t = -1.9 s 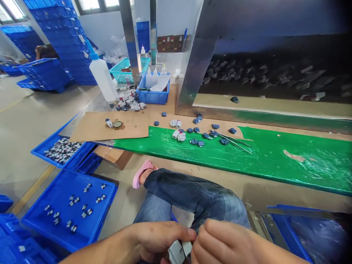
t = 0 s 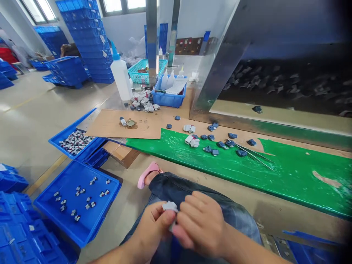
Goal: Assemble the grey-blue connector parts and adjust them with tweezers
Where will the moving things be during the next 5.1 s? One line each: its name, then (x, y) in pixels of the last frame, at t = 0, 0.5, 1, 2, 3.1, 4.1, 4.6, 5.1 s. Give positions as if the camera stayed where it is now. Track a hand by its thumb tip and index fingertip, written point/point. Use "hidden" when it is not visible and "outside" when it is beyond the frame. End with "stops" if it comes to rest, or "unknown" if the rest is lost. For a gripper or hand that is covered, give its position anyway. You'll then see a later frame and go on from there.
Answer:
light grey plastic part with red accent: (171, 210) (176, 205) (169, 214) (161, 198) (165, 200) (161, 196) (159, 191) (162, 202)
dark grey-blue connector part: hidden (188, 214) (183, 215) (170, 203) (174, 212) (169, 203) (171, 200) (173, 207)
left hand: (176, 214)/(171, 227) (182, 217)/(171, 213) (181, 229)/(176, 208) (160, 189)/(162, 207) (165, 192)/(164, 208) (161, 187)/(162, 208) (159, 188)/(163, 202) (176, 205)/(172, 199)
right hand: (177, 232)/(186, 237) (182, 186)/(185, 215) (176, 214)/(176, 232) (175, 213)/(177, 204) (166, 217)/(174, 223) (165, 223)/(171, 204) (165, 211)/(172, 231) (168, 212)/(175, 222)

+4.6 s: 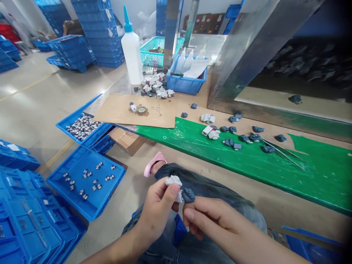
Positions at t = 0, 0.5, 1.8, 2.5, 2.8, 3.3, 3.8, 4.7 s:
light grey plastic part with red accent: (175, 184) (178, 196) (172, 198) (183, 212) (184, 212) (184, 205) (184, 212) (183, 218)
dark grey-blue connector part: (188, 195) (191, 203) (220, 230) (219, 230) (218, 225) (220, 222) (212, 221) (218, 230)
left hand: (177, 182)/(178, 196) (196, 201)/(189, 193) (194, 201)/(185, 195) (209, 221)/(209, 224) (208, 221)/(211, 221) (180, 175)/(200, 204) (215, 230)/(199, 221) (210, 242)/(201, 236)
right hand: (183, 207)/(189, 226) (185, 206)/(193, 217) (213, 227)/(212, 233) (212, 229)/(218, 244) (215, 221)/(217, 240) (205, 217)/(211, 240) (203, 222)/(203, 229) (206, 230)/(202, 244)

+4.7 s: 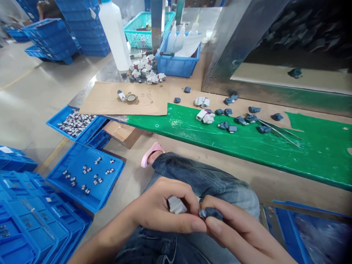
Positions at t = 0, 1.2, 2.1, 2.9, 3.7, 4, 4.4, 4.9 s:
light grey plastic part with red accent: (177, 205) (180, 209) (165, 230) (158, 218) (155, 209) (155, 212) (159, 220) (159, 219)
dark grey-blue connector part: (212, 213) (208, 206) hidden (177, 218) (183, 216) (184, 214) (187, 215) (185, 216)
left hand: (203, 226)/(194, 221) (192, 202)/(204, 199) (169, 233)/(164, 239) (176, 229)/(170, 241) (176, 216)/(176, 217) (175, 214)/(179, 210) (177, 215)/(182, 215) (175, 218)/(182, 218)
right hand: (200, 214)/(197, 227) (197, 208)/(199, 219) (186, 236)/(190, 247) (187, 223)/(180, 219) (177, 222)/(181, 228) (177, 215)/(188, 236) (186, 206)/(186, 232) (181, 211)/(176, 230)

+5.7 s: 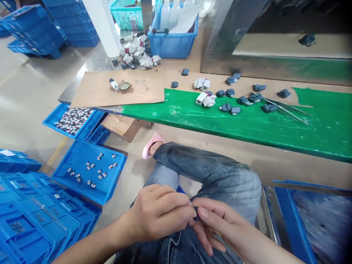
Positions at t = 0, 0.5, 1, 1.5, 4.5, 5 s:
dark grey-blue connector part: (195, 212) (190, 202) (196, 205) (197, 211) hidden hidden
left hand: (187, 213)/(192, 213) (187, 197)/(186, 198) (185, 204)/(189, 206) (188, 208)/(189, 207) unknown
right hand: (192, 205)/(190, 226) (201, 212)/(186, 199) (200, 187)/(189, 214) (193, 212)/(192, 216) unknown

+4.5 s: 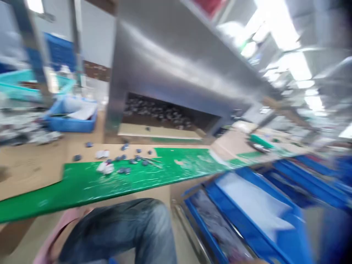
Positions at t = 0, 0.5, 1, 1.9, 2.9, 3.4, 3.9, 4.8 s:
light grey plastic part with red accent: hidden hidden outside outside (86, 167) stops

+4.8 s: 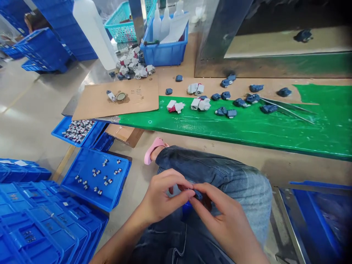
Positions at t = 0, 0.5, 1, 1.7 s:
left hand: (194, 192)/(194, 190) (191, 193)/(194, 189) (187, 193)/(190, 189) (186, 190)/(190, 188)
right hand: (190, 197)/(188, 194) (198, 194)/(191, 206) (192, 195)/(188, 193) (193, 194)/(189, 194)

